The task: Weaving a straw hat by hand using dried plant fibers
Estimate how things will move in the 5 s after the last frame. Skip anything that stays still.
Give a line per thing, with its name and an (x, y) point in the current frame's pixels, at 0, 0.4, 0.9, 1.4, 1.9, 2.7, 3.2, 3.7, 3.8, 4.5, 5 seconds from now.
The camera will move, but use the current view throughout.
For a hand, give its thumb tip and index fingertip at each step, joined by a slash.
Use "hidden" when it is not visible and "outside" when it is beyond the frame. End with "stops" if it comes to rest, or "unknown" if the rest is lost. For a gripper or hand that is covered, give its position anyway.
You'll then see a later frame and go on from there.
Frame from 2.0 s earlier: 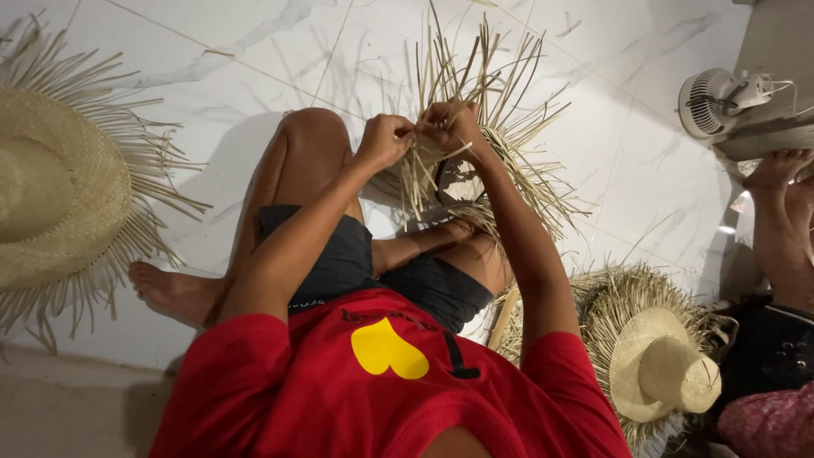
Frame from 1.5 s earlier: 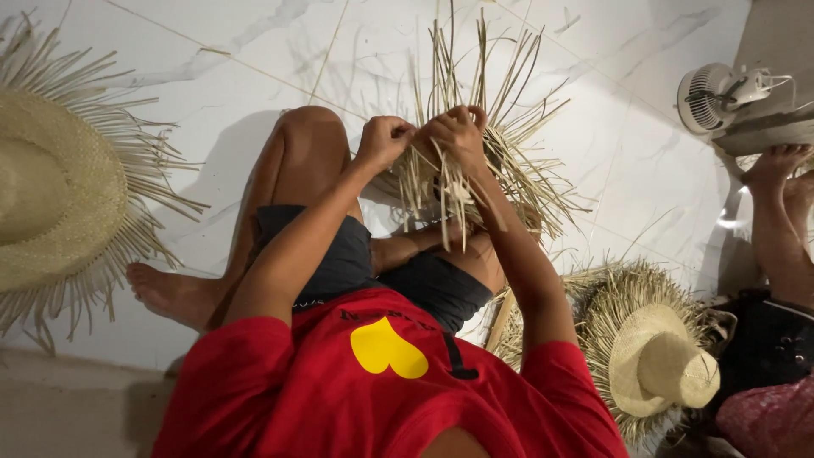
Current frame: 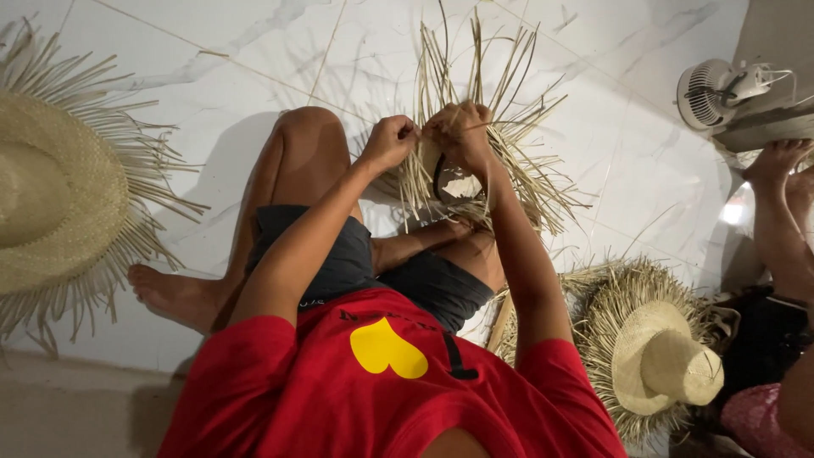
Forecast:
left hand: (418, 132)/(416, 136) (419, 132)/(417, 136) (417, 134)/(415, 135) (420, 135)/(417, 136) (422, 136)/(420, 140) (426, 137)/(421, 138) (430, 134)/(422, 142) (437, 137)/(429, 142) (435, 141)/(429, 141) (441, 139)/(434, 143) (439, 136)/(433, 136)
right hand: (432, 127)/(429, 129) (421, 134)/(430, 127) (415, 132)/(432, 126) (420, 139)/(428, 135) (425, 145)/(433, 141) (433, 129)/(441, 132) (434, 148)/(438, 141) (441, 135)/(447, 129) (439, 131)/(446, 126) (444, 135)/(444, 138) (444, 134)/(453, 131)

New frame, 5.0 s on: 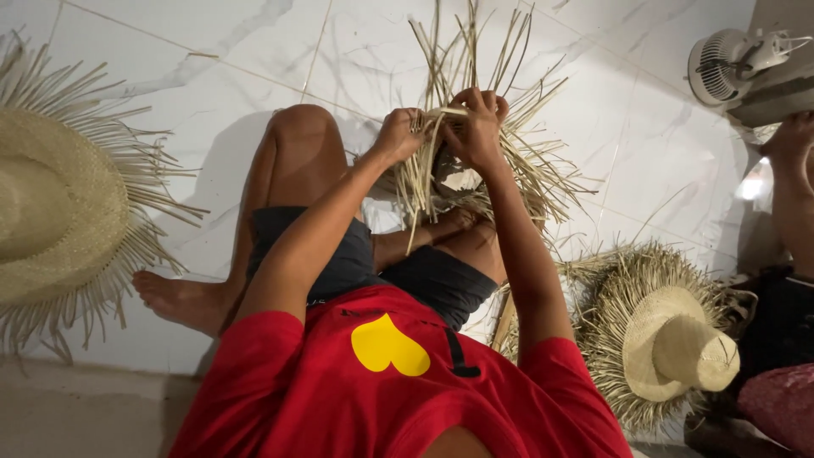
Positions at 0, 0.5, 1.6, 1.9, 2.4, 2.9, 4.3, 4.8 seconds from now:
partly woven straw hat: (463, 156) (464, 156) (464, 156) (465, 156) (464, 156) (466, 158) (478, 167) (492, 172)
left hand: (438, 127)/(433, 126) (437, 129)/(436, 132) (444, 130)/(431, 137) (445, 125)/(431, 139) (448, 132)/(440, 130) (449, 132)/(442, 129) (466, 135)/(445, 131) (483, 148)/(462, 148)
right hand: (442, 125)/(452, 121) (438, 125)/(450, 129) (440, 133)/(452, 128) (453, 127)/(457, 124) (443, 121)/(452, 121) (443, 147)/(453, 147) (475, 139)/(475, 140) (525, 63)/(527, 67)

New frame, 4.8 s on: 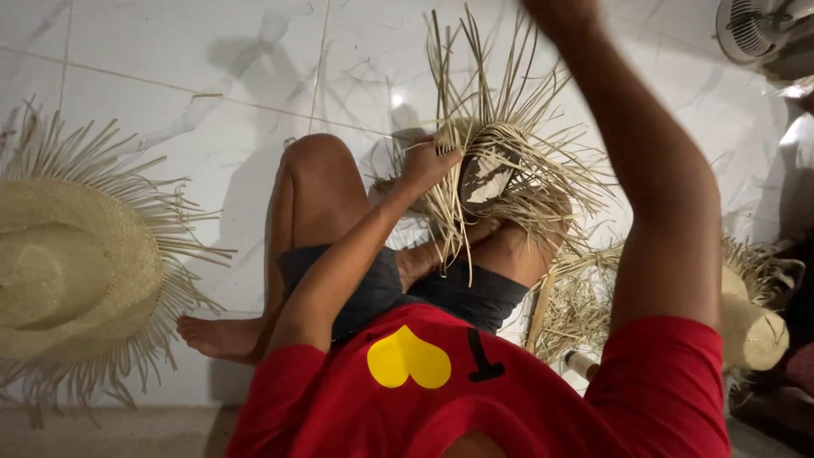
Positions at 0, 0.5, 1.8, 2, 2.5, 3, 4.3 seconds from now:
partly woven straw hat: (481, 173) (469, 175) (444, 169) stops
left hand: (466, 151)/(448, 153) (459, 141)/(433, 154) (387, 148)/(384, 148) (388, 154)/(385, 153) (386, 151)/(383, 153) (385, 147)/(384, 145) (385, 149)/(387, 145)
right hand: (501, 56)/(503, 60) (454, 153)/(462, 148) (395, 158)/(380, 147) (430, 172)/(418, 132) (393, 112)/(402, 112) (419, 140)/(427, 136) (388, 138)/(397, 135)

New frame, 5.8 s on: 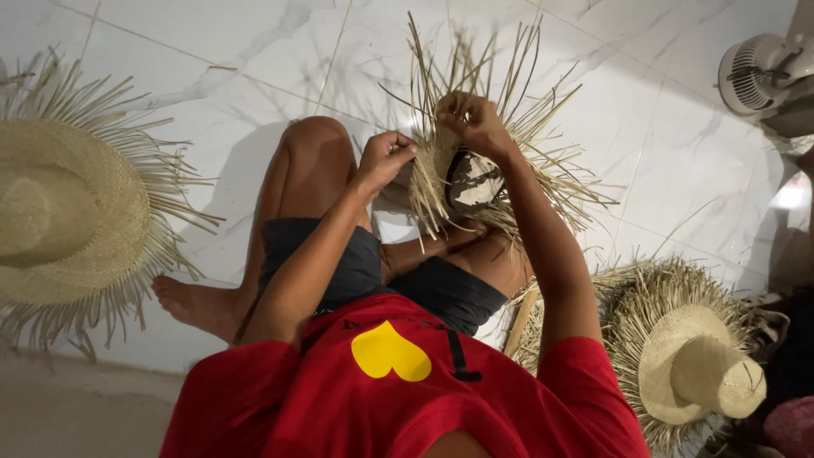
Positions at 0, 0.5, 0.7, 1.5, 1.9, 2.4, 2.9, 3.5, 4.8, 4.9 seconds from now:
left hand: (415, 150)/(415, 151) (415, 149)/(415, 148) (414, 148)/(414, 146) (415, 150)/(416, 144) (415, 148)/(414, 143) (423, 147)/(424, 143) (422, 148)/(421, 140) (426, 150)/(422, 144) (430, 144)/(427, 147) (431, 141)/(426, 150)
right hand: (441, 118)/(439, 119) (447, 127)/(442, 116) (427, 147)/(435, 140) (425, 147)/(427, 138) (422, 142)/(436, 136) (422, 151)/(429, 147) (431, 144)/(439, 140) (433, 134)/(445, 131) (439, 135)/(448, 139) (440, 133)/(445, 143)

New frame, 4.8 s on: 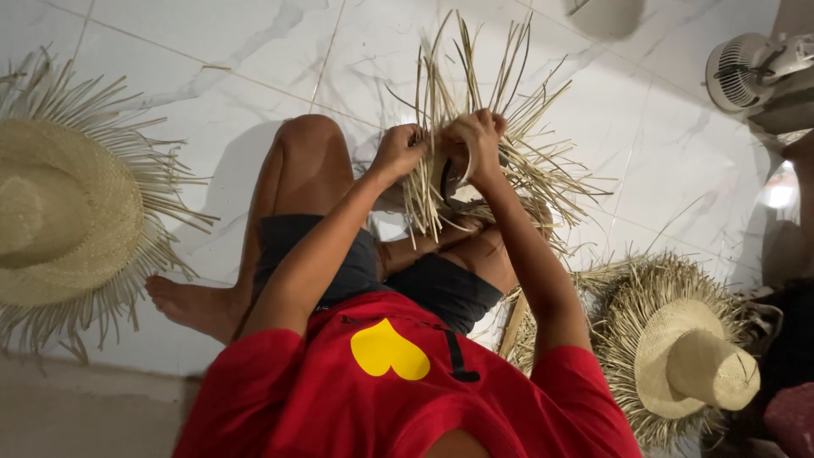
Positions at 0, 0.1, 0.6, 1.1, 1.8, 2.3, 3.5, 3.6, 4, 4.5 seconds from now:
left hand: (428, 143)/(425, 146) (429, 141)/(424, 150) (432, 142)/(425, 150) (436, 139)/(420, 153) (442, 144)/(428, 152) (442, 145)/(439, 147) (443, 145)/(441, 136) (447, 143)/(444, 135) (446, 145)/(444, 143) (447, 128)/(429, 139)
right hand: (437, 134)/(446, 139) (437, 133)/(443, 143) (439, 141)/(444, 138) (441, 144)/(445, 145) (446, 139)/(451, 142) (449, 151)/(463, 146) (463, 134)/(472, 135) (456, 136)/(466, 131) (452, 151)/(463, 148) (422, 236)/(403, 204)

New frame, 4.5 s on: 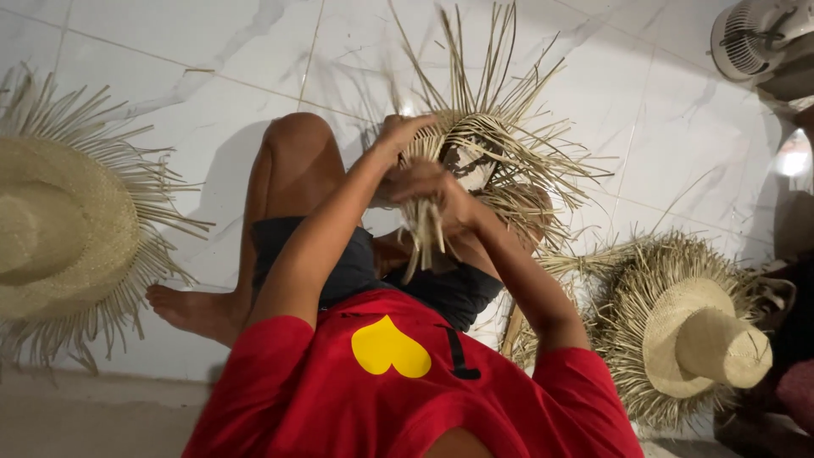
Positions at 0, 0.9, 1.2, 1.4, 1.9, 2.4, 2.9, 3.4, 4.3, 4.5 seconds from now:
left hand: (436, 119)/(419, 131) (445, 146)/(430, 141) (456, 144)/(440, 145) (459, 148)/(444, 148) (459, 134)/(433, 149) (447, 128)/(422, 142) (410, 130)/(397, 128) (404, 142)/(398, 138) (402, 136)/(401, 131) (405, 136)/(406, 132)
right hand: (412, 231)/(392, 200) (458, 138)/(462, 140) (505, 59)/(504, 65) (497, 71)/(496, 74) (457, 138)/(460, 136) (440, 131)/(435, 133) (352, 167)/(353, 140) (452, 141)/(439, 112) (408, 129)/(419, 129) (407, 129)/(423, 127)

